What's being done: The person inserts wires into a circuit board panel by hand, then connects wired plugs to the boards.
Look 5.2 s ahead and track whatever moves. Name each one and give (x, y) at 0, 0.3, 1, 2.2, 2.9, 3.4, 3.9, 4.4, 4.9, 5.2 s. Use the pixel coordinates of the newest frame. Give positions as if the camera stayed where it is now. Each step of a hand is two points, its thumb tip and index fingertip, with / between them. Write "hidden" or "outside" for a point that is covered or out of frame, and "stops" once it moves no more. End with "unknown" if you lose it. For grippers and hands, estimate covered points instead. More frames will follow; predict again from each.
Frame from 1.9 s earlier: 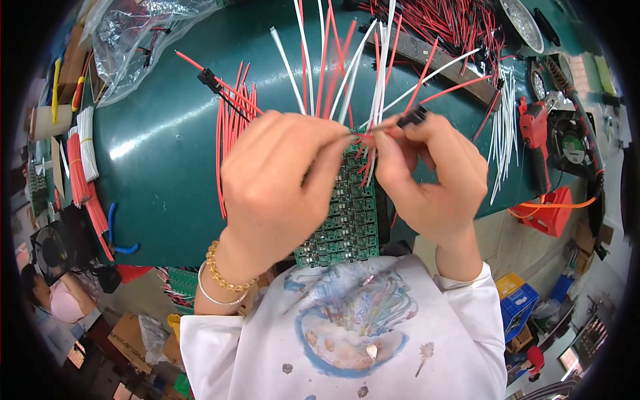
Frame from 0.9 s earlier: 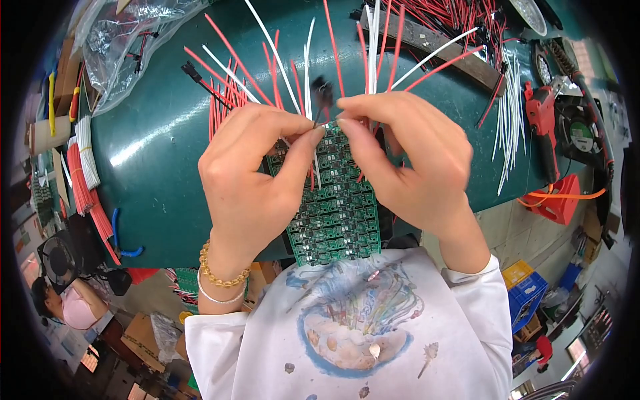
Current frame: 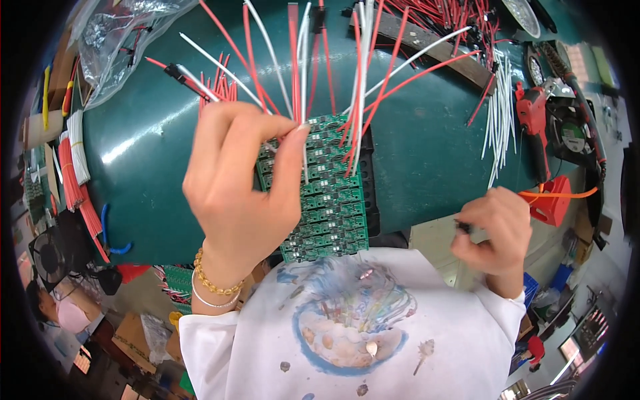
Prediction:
red-black wire with black plug: (464, 227) (451, 190) (346, 105) (332, 106) (300, 75) stops
red-black wire with black plug: (481, 100) (481, 100) (481, 100) (481, 100) (480, 101) (479, 94) (461, 115) (471, 142) (421, 190) (397, 176)
left hand: (294, 137)/(285, 134) (386, 229)/(385, 205) (300, 136)/(297, 132) (297, 132)/(301, 130) (293, 129)/(286, 123) (292, 132)/(286, 122) (370, 197)/(372, 187) (394, 212)/(419, 197) (359, 213)/(360, 199) (351, 220)/(341, 205)
right hand: (461, 218)/(468, 215) (418, 210)/(432, 195) (347, 130)/(354, 126) (340, 131)/(346, 127) (484, 98)/(484, 105) (480, 107)/(483, 105) (460, 120)/(467, 118) (476, 158)/(480, 155) (392, 201)/(397, 181) (393, 196)/(386, 174)

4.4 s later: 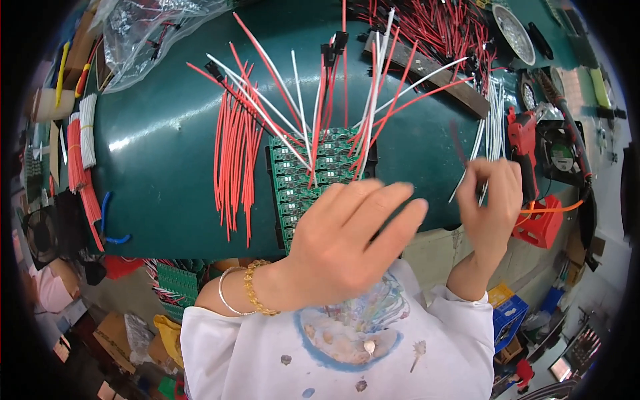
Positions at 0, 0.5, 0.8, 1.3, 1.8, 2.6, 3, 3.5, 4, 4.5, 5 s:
red-black wire with black plug: (463, 158) (418, 192) (398, 177) (356, 148) (341, 140) (310, 125) stops
red-black wire with black plug: hidden hidden hidden hidden hidden (479, 87) (458, 120) (412, 209) (344, 220) (341, 215) (339, 213)
left hand: (392, 217)/(415, 202) (361, 214)/(364, 200) (355, 219)/(346, 205) (321, 166)/(318, 164) (311, 156)/(310, 154) (315, 160)/(298, 162) (340, 182)/(331, 185) (389, 235)/(390, 215) (304, 223)/(317, 211) (305, 218)/(312, 208) (308, 218)/(311, 209)
right hand: (467, 173)/(471, 170) (392, 203)/(397, 185) (394, 195)/(388, 177) (366, 157)/(372, 155) (352, 149)/(357, 147) (477, 74)/(481, 87) (470, 117)/(472, 126) (405, 219)/(414, 217) (352, 203)/(352, 197) (349, 197)/(350, 193) (346, 193)/(348, 188)

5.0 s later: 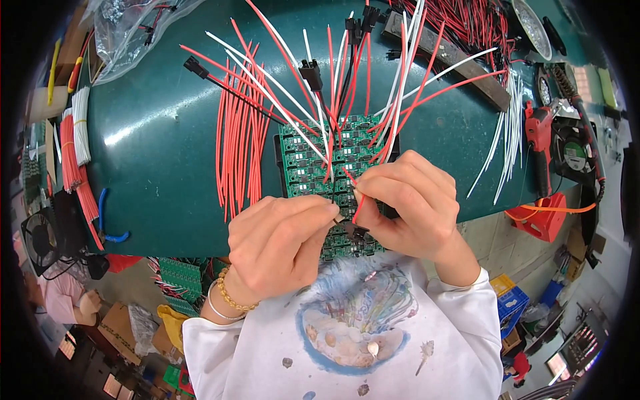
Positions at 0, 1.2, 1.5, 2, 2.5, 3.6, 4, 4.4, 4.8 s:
red-black wire with black plug: (358, 210) (354, 202) (356, 196) (316, 118) (323, 112) stops
red-black wire with black plug: hidden hidden hidden (499, 53) (490, 141) (358, 238) (351, 215) (342, 135) (342, 135)
red-black wire with black plug: hidden hidden hidden hidden (505, 109) (466, 129) (466, 129) (478, 119) (472, 183)
left hand: (324, 214)/(328, 206) (324, 210)/(324, 205) (328, 205)/(326, 199) (328, 152)/(313, 165) (373, 205)/(368, 201) (323, 230)/(334, 217) (341, 217)/(344, 210) (351, 179)/(327, 197) (421, 233)/(417, 208)
right hand: (364, 187)/(368, 183) (366, 187)/(368, 182) (367, 187)/(370, 181) (497, 52)/(502, 61) (493, 139)/(488, 143) (366, 209)/(363, 199) (367, 196)/(363, 187) (473, 122)/(482, 129) (476, 171)/(478, 174)

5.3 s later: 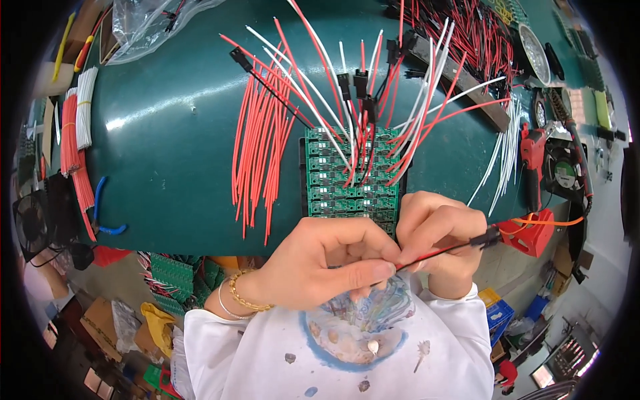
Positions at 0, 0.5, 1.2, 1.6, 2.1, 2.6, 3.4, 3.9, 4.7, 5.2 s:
red-black wire with black plug: (445, 250) (331, 159) (335, 135) (332, 131) (309, 90) (293, 87) stops
red-black wire with black plug: hidden hidden hidden hidden hidden (512, 98) (443, 203) (399, 257) (346, 215) (332, 203)
left hand: (388, 278)/(391, 262) (300, 171)/(298, 166) (302, 151)/(298, 145) (299, 148)/(296, 144) (305, 138)/(298, 141) (303, 140)/(293, 142) (396, 230)/(397, 216) (342, 282)/(343, 269) (300, 196)/(305, 178) (302, 192)/(305, 178)
right hand: (403, 267)/(403, 248) (350, 166)/(358, 155) (340, 155)/(342, 146) (339, 150)/(341, 144) (394, 159)/(403, 143) (520, 100)/(518, 100) (412, 220)/(424, 214) (347, 288)/(348, 262) (348, 200)/(343, 176) (346, 198)/(338, 173)

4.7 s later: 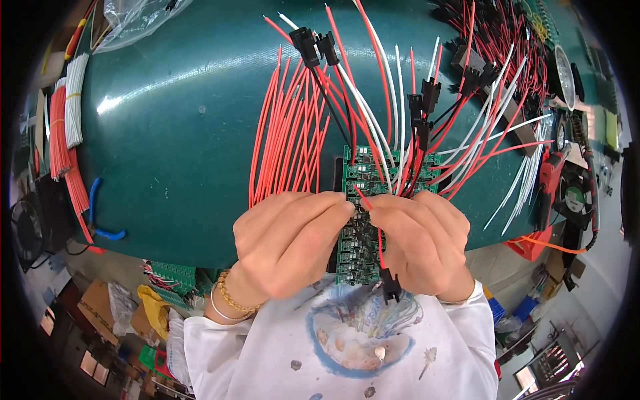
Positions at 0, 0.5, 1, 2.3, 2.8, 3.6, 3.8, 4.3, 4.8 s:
red-black wire with black plug: (380, 243) (366, 229) (370, 219) (370, 116) stops
red-black wire with black plug: hidden hidden hidden (480, 252) (420, 282) (382, 233) (375, 227) (324, 144) (334, 110)
red-black wire with black plug: hidden hidden hidden hidden hidden hidden hidden (546, 127) (555, 163)
left hand: (329, 216)/(339, 201) (331, 212)/(340, 202) (322, 200)/(331, 195) (429, 267)/(437, 254) (355, 263)/(368, 255) (327, 223)/(340, 212) (330, 221)/(341, 212) (341, 196)/(333, 200) (345, 237)/(336, 233)
right hand: (381, 224)/(383, 205) (379, 222)/(379, 201) (381, 211)/(378, 197) (446, 267)/(458, 251) (382, 269)/(384, 265) (386, 229)/(378, 217) (387, 227)/(380, 217) (544, 144)/(544, 147) (554, 174)/(551, 172)

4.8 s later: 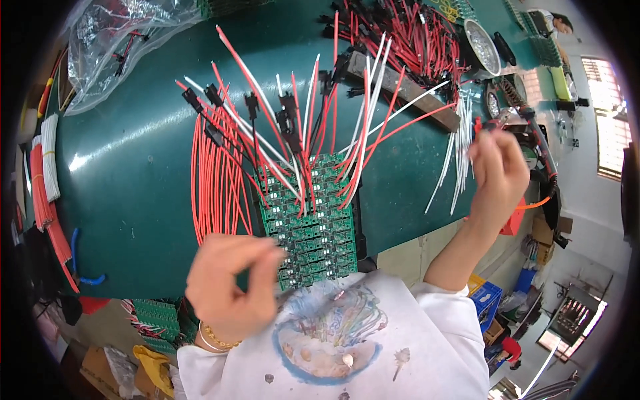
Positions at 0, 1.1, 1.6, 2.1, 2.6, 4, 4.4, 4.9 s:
red-black wire with black plug: (480, 128) (304, 277) (265, 174) stops
small bunch of red wires: hidden hidden hidden (216, 176) (176, 159) (126, 222) (107, 203) (132, 203)
small bunch of white wires: hidden hidden hidden (466, 127) (478, 124) (462, 180) (464, 193) (454, 198)
left hand: (276, 242)/(261, 237) (275, 251)/(276, 242) (236, 231)/(226, 227) (209, 194)/(194, 173) (175, 176)/(171, 181) (143, 215)/(141, 203) (138, 225)/(135, 211) (177, 225)/(176, 214)
right hand: (481, 138)/(479, 138) (304, 246)/(302, 234) (474, 164)/(480, 164) (465, 133)/(471, 136) (484, 134)/(485, 141) (443, 182)/(442, 178) (433, 186)/(432, 182) (412, 197)/(417, 191)

